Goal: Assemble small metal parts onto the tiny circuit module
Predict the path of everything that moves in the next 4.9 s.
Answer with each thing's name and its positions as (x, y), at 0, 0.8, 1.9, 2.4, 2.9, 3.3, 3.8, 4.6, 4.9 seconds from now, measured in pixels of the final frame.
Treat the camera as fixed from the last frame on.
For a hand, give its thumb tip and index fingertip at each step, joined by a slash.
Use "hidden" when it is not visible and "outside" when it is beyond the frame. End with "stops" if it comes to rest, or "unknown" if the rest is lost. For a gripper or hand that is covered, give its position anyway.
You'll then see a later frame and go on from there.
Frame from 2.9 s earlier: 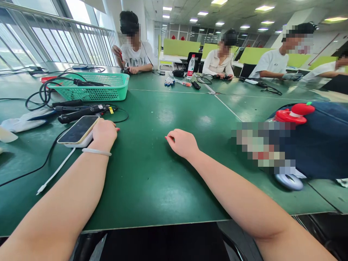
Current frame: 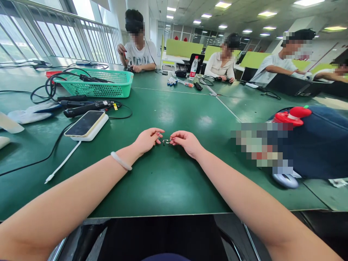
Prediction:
tiny blue circuit module: (160, 135) (167, 138) (160, 134) (162, 137) (164, 139) (165, 139) (161, 136) (164, 139) (163, 138)
left hand: (160, 135)/(164, 133) (167, 142)/(171, 134) (164, 136)/(165, 131) (162, 140)/(166, 133) (166, 142)/(169, 137) stops
right hand: (172, 139)/(171, 138) (172, 138)/(170, 131) (170, 143)/(169, 143) (171, 140)/(169, 142) (170, 140)/(168, 142) (171, 139)/(168, 137) (170, 142)/(169, 144) (168, 146)/(167, 148) (171, 144)/(168, 147)

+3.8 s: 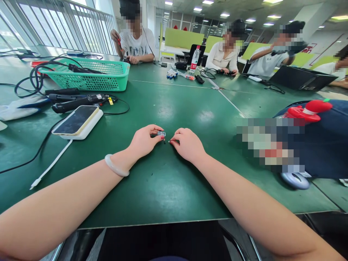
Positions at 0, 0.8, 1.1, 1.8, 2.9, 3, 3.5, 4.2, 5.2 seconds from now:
tiny blue circuit module: (162, 134) (164, 137) (164, 137) (166, 141) (164, 136) stops
left hand: (164, 137)/(164, 132) (166, 139)/(168, 136) (166, 139)/(166, 135) (169, 145)/(168, 140) (167, 140)/(164, 135) (168, 140)/(164, 135) (170, 143)/(165, 138) (171, 142)/(165, 136) (171, 143)/(168, 136)

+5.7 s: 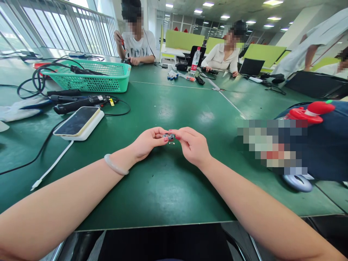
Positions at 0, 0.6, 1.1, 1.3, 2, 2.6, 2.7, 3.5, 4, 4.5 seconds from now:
tiny blue circuit module: (170, 136) (167, 135) (168, 136) (168, 136) (168, 140) (168, 142) (168, 142) (168, 139) (150, 128) hidden
small metal part: (172, 144) hidden hidden hidden (177, 138) (171, 141) (171, 141) hidden hidden hidden
left hand: (171, 140)/(169, 135) (170, 137)/(169, 133) (170, 139)/(170, 133) (170, 139)/(170, 134) (172, 146)/(170, 139) (173, 149)/(170, 141) (173, 149)/(170, 141) (172, 142)/(173, 138) (151, 130)/(153, 125) (115, 127)/(115, 126)
right hand: (180, 135)/(169, 133) (174, 144)/(173, 148) (170, 148)/(173, 149) (175, 148)/(172, 150) (182, 137)/(180, 142) (176, 140)/(173, 143) (175, 140)/(173, 143) (171, 142)/(173, 142) (172, 137)/(175, 137) (183, 132)/(181, 136)

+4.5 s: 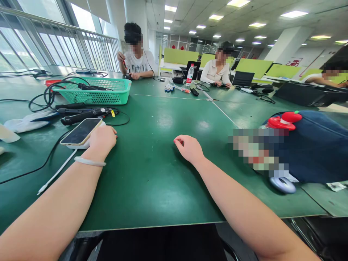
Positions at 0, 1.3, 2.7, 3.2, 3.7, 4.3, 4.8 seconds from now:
tiny blue circuit module: hidden hidden (161, 147) (161, 147) (154, 143) (155, 143) (156, 146)
left hand: (116, 136)/(116, 135) (150, 138)/(154, 139) (162, 152)/(163, 144) (163, 152)/(162, 144) (156, 146)/(159, 140) (156, 145)/(160, 142) (157, 148)/(159, 144)
right hand: (176, 140)/(174, 143) (175, 144)/(168, 139) (166, 145)/(164, 143) (164, 145)/(163, 142) (170, 146)/(166, 145) (171, 149)/(170, 152) (171, 151)/(168, 152)

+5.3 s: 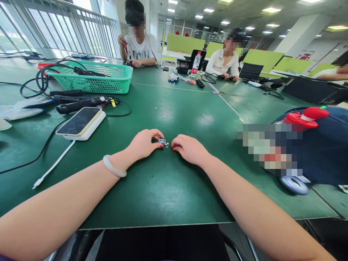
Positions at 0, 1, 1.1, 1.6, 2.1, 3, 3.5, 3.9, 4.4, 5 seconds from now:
right hand: (174, 147)/(173, 149) (169, 142)/(167, 145) (169, 142)/(167, 145) (172, 145)/(168, 145) (174, 145)/(171, 147) (173, 146)/(172, 149) (177, 148)/(175, 152) (169, 149)/(170, 150) (173, 142)/(170, 146) (168, 145)/(171, 144)

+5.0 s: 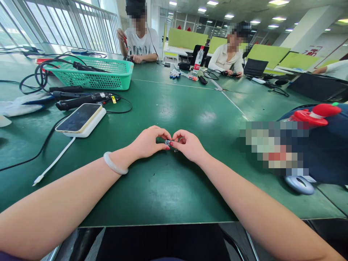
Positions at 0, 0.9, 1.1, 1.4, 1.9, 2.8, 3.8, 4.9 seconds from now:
tiny blue circuit module: (167, 143) (163, 135) (164, 136) (165, 136) (166, 136) (166, 135) (168, 138) (169, 141)
left hand: (169, 147)/(170, 140) (165, 139)/(164, 134) (167, 140)/(165, 136) (170, 141)/(165, 136) (170, 139)/(165, 135) (170, 140)/(167, 135) (170, 142)/(168, 136) (170, 145)/(169, 138)
right hand: (170, 143)/(173, 141) (169, 145)/(167, 147) (172, 139)/(169, 140) (174, 137)/(170, 138) (174, 136)/(171, 138) (174, 136)/(169, 137) (175, 147)/(174, 152) (181, 143)/(179, 146)

